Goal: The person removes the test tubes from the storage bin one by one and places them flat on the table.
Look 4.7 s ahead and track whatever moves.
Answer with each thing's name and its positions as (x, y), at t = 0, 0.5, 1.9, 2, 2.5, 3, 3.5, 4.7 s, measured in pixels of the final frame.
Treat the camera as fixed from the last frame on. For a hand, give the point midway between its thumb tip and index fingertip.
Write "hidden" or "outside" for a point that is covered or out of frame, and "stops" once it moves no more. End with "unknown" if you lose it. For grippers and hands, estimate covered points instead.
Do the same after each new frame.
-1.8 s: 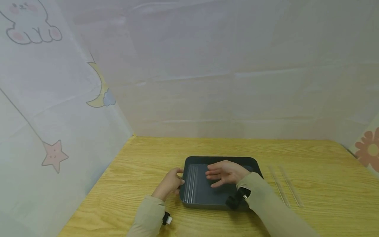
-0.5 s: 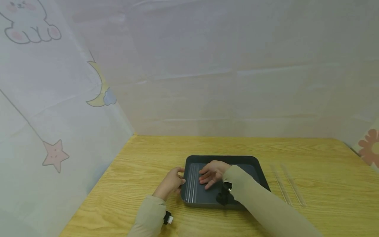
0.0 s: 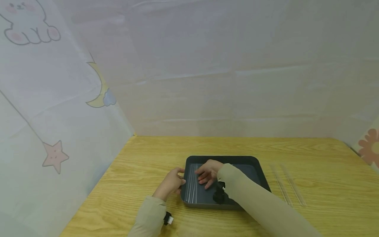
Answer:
clear test tube: (196, 183) (196, 184) (217, 177) (218, 176) (226, 175) (233, 175) (238, 177) (251, 178)
right hand: (199, 175) (199, 176) (216, 161) (218, 160) (226, 159) (232, 159) (236, 160) (249, 162)

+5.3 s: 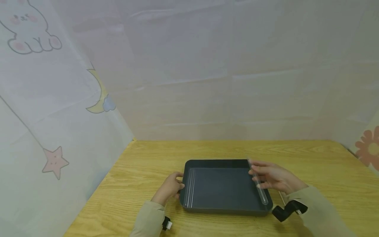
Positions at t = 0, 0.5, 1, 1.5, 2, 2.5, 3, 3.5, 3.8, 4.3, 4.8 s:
clear test tube: (258, 181) (262, 183) (266, 183) (272, 182) (279, 184) (286, 185) (291, 186) (297, 188) (300, 188) (303, 188) (305, 188)
right hand: (252, 164) (260, 166) (265, 167) (270, 167) (277, 168) (285, 169) (291, 171) (296, 173) (300, 173) unknown

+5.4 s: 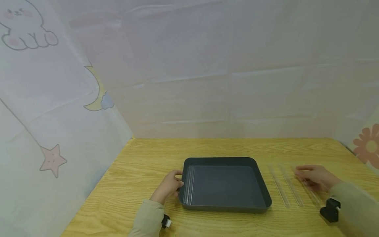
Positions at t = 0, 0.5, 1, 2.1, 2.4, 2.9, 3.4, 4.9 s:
right hand: (303, 170) (302, 171) (295, 167) (272, 159) (265, 159) (250, 159) (233, 160) (203, 174)

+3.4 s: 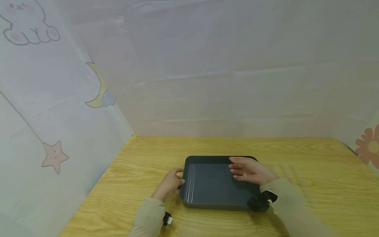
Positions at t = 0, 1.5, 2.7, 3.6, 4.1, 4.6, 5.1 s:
clear test tube: (191, 184) (191, 184) (191, 183) (210, 177) (221, 178) (234, 178) (240, 178)
right hand: (235, 159) (204, 173) (194, 176) (209, 167) (219, 166) (232, 164) (239, 164)

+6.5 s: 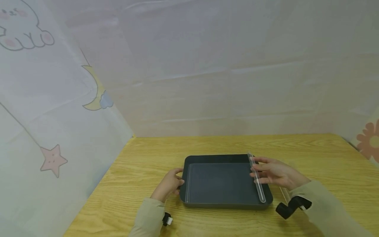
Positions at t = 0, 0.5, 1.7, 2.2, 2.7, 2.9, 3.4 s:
clear test tube: (256, 178) (261, 179) hidden hidden (287, 182) (288, 182) (294, 184)

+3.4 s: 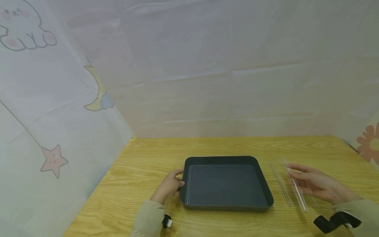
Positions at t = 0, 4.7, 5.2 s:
clear test tube: (295, 186) hidden (318, 185)

